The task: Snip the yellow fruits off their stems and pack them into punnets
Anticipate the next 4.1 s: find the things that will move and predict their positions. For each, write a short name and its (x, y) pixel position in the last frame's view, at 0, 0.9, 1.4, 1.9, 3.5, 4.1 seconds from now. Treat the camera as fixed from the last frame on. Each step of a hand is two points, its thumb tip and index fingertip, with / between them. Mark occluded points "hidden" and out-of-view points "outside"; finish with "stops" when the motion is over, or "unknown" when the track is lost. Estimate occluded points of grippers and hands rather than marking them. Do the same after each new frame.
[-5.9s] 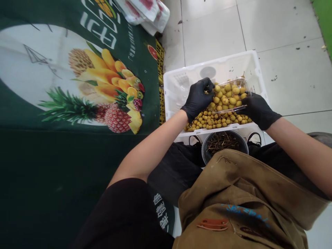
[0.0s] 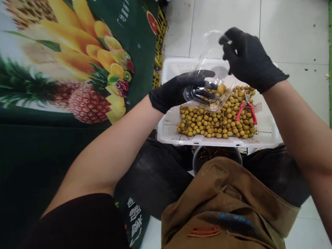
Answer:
clear hinged plastic punnet: (209, 89) (194, 84) (206, 103) (218, 104) (219, 110) (218, 109)
single yellow fruit: (222, 89) (200, 92) (211, 113) hidden hidden hidden
handful of yellow fruits: hidden hidden (242, 90) (218, 106) (214, 120) (211, 121)
left hand: (205, 76)/(214, 78) (183, 74)/(181, 75) (201, 93)/(196, 100) (210, 91)/(212, 101) (211, 98)/(214, 105) (208, 97)/(213, 106)
right hand: (216, 45)/(215, 44) (214, 99)/(214, 94) (238, 68)/(235, 80) (221, 82)/(216, 77) (226, 113)/(217, 106) (216, 114)/(211, 114)

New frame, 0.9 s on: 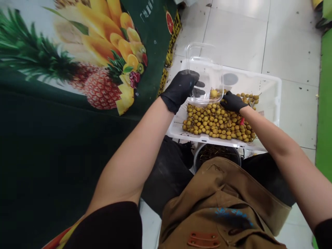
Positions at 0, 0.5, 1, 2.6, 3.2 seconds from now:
clear hinged plastic punnet: (206, 86) (216, 104) (227, 105) (227, 111) (226, 111)
single yellow fruit: (214, 93) (220, 114) hidden hidden hidden
handful of yellow fruits: hidden (250, 98) (228, 109) (223, 121) (220, 121)
left hand: (202, 75)/(200, 77) (214, 95)/(208, 101) (223, 95)/(222, 104) (223, 101)/(224, 107) (221, 99)/(223, 108)
right hand: (220, 103)/(219, 98) (249, 78)/(244, 88) (238, 87)/(231, 83) (235, 115)/(226, 109) (226, 115)/(221, 115)

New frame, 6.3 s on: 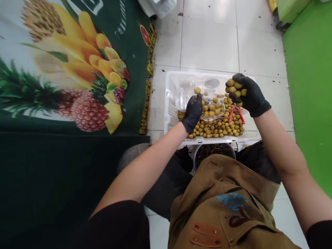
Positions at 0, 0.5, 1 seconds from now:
handful of yellow fruits: (236, 89) (225, 99) (217, 106)
right hand: (232, 76)/(231, 84) (222, 89)/(216, 90) (221, 92)/(226, 102)

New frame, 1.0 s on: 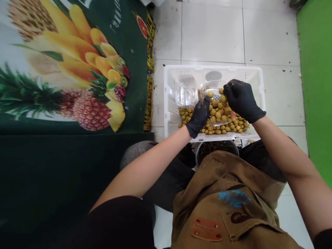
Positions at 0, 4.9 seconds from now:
right hand: (222, 85)/(228, 97) (233, 73)/(224, 90)

